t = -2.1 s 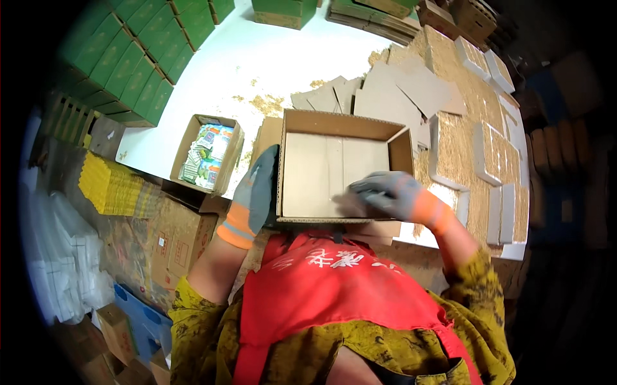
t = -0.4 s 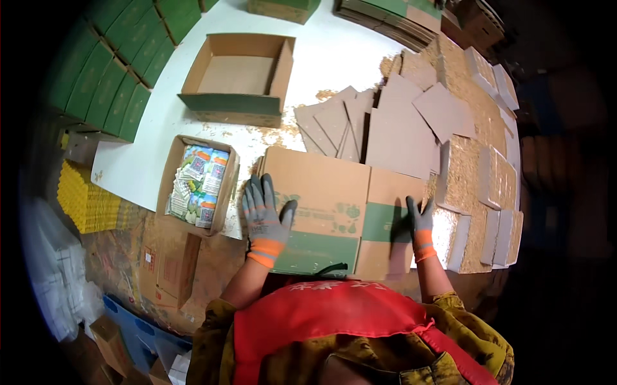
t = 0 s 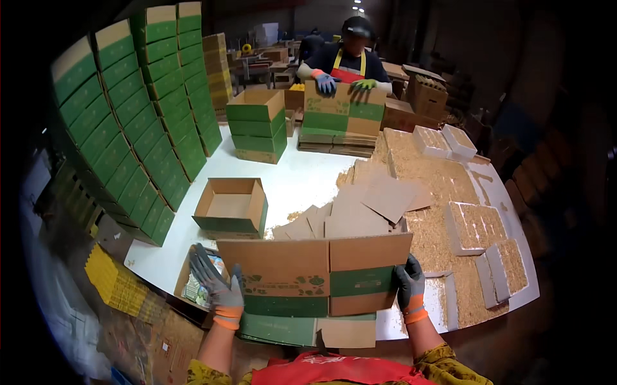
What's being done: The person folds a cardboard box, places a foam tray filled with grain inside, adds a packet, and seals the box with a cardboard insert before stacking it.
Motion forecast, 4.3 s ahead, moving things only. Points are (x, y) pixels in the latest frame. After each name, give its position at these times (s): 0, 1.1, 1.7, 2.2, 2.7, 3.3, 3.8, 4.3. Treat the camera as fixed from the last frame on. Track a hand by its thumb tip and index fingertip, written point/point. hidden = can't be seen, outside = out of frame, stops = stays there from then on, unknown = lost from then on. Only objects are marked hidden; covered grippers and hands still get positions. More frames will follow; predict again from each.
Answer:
green and brown cardboard box: (316, 277) (307, 299) (303, 306) (302, 280) (296, 305) (287, 305) (283, 297) (322, 300)
foam tray of grain: (426, 240) (426, 240) (426, 240) (426, 240) (427, 245) (427, 259) (369, 286) (320, 299)
left hand: (238, 269)/(209, 251) (300, 314)/(286, 291) (279, 282)/(251, 264) (228, 266)/(246, 266) (260, 271)/(260, 269) (255, 273)/(256, 269) (262, 259)/(271, 262) (253, 265)/(262, 264)
right hand: (398, 269)/(403, 255) (349, 359)/(339, 344) (338, 321)/(339, 295) (350, 326)/(358, 309) (424, 274)/(432, 271) (441, 273)/(440, 271) (430, 302)/(431, 281) (345, 304)/(352, 289)

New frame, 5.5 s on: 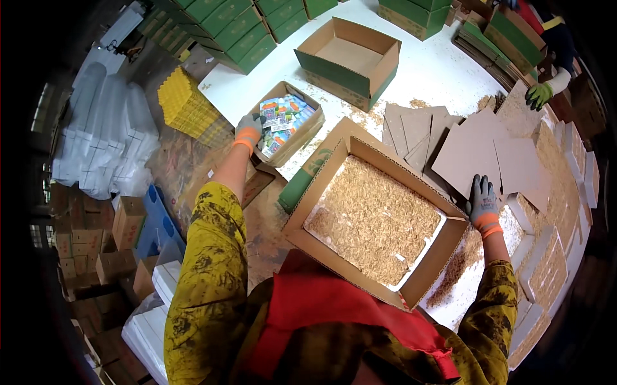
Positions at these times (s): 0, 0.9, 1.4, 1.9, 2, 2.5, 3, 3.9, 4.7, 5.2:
green and brown cardboard box: (376, 219) (394, 216) (414, 214) (400, 182) (403, 185) (428, 179) (430, 63) (352, 39) stops
green and brown cardboard box: (318, 164) (318, 164) (318, 164) (318, 164) (318, 164) (318, 164) (318, 164) (327, 180) (380, 266) (407, 291)
cardboard insert sheet: (469, 162) (393, 217) (365, 228) hidden hidden hidden (410, 42) (347, 33) stops
left hand: (262, 117)/(261, 118) (329, 176)/(334, 144) (371, 170)/(378, 158) (367, 198)/(349, 166) (367, 204)/(351, 168) (297, 131)/(308, 122) (284, 47)/(309, 54) (339, 157)/(326, 133) (305, 188)/(314, 171) (324, 154)/(323, 134)
right hand: (472, 204)/(481, 176) (393, 270)/(389, 250) (405, 259)/(406, 227) (418, 232)/(428, 217) (417, 235)/(422, 220) (463, 232)/(442, 210) (461, 103)/(443, 97) (440, 215)/(459, 213) (421, 250)/(471, 216) (400, 316)/(427, 312)

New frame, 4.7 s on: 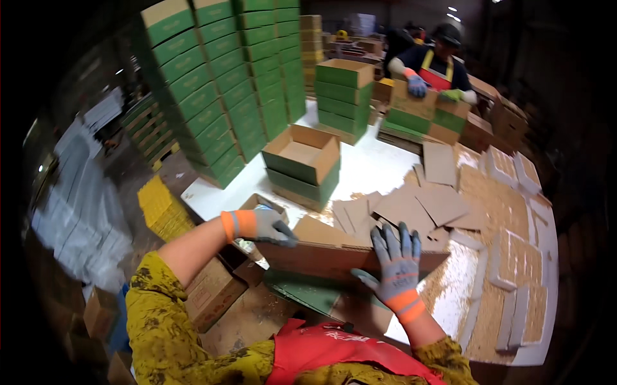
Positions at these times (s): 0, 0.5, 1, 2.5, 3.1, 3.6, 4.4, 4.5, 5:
green and brown cardboard box: (347, 255) (361, 252) (353, 254) (338, 262) (336, 262) (321, 249) (348, 272) stops
foam tray of grain: (528, 315) (528, 315) (528, 315) (531, 323) (523, 322) (392, 261) (347, 276) stops
left hand: (296, 244)/(299, 238) (306, 217)/(304, 208) (330, 216)/(336, 231) (310, 226)/(308, 220) (300, 223)/(299, 218) (316, 222)/(328, 226) (271, 227)/(266, 217) (264, 233)/(259, 221) (267, 227)/(266, 218)
right hand: (377, 267)/(397, 231) (380, 317)/(397, 302) (372, 281)/(381, 263) (526, 348)/(520, 357) (518, 352)/(521, 349) (429, 311)/(446, 290) (386, 288)/(392, 286) (390, 257)/(392, 256) (426, 230)/(424, 219)

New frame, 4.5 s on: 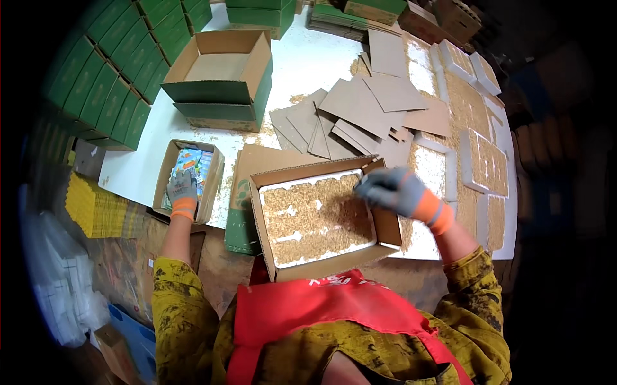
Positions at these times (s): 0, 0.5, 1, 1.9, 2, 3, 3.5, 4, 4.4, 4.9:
green and brown cardboard box: (323, 217) (323, 217) (323, 217) (324, 212) (324, 213) (229, 53) (217, 40) stops
green and brown cardboard box: (246, 197) (246, 197) (246, 197) (246, 197) (246, 197) (246, 197) (288, 198) (372, 203) (379, 224) (340, 234)
cardboard insert sheet: (357, 106) (363, 104) (388, 119) (321, 221) (334, 213) (216, 49) (214, 40) stops
left hand: (199, 184)/(188, 172) (200, 176)/(194, 166) (196, 172)/(189, 173) (257, 220)/(262, 207) (283, 222)/(270, 208) (181, 90)/(190, 86) (235, 160)/(211, 147) (250, 183)/(239, 157) (260, 205)/(261, 195) (297, 224)/(284, 207)
right hand: (376, 186)/(375, 181) (392, 129)/(386, 116) (430, 156)/(428, 148) (391, 218)/(379, 197) (383, 199)/(382, 178) (275, 46)/(281, 50) (376, 165)/(399, 157) (424, 195)/(428, 181) (366, 242)/(378, 204) (390, 292)/(393, 274)

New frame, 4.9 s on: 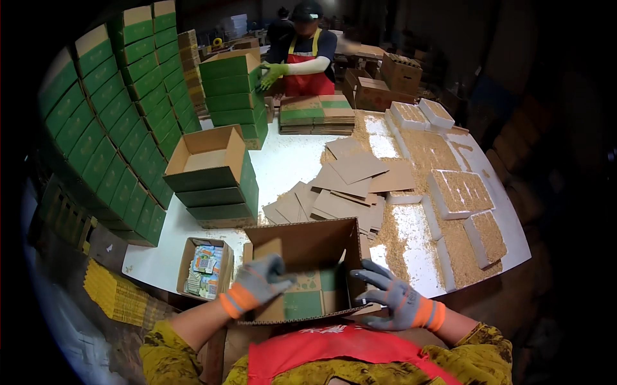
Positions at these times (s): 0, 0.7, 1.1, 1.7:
green and brown cardboard box: (304, 272) (286, 282) (292, 281) (302, 268)
left hand: (286, 284)/(275, 274) (265, 273)/(232, 252) (254, 271)/(245, 263) (226, 250)/(247, 248)
right hand: (368, 316)/(362, 299) (343, 279)/(335, 261) (349, 272)/(341, 268) (346, 312)/(339, 296)

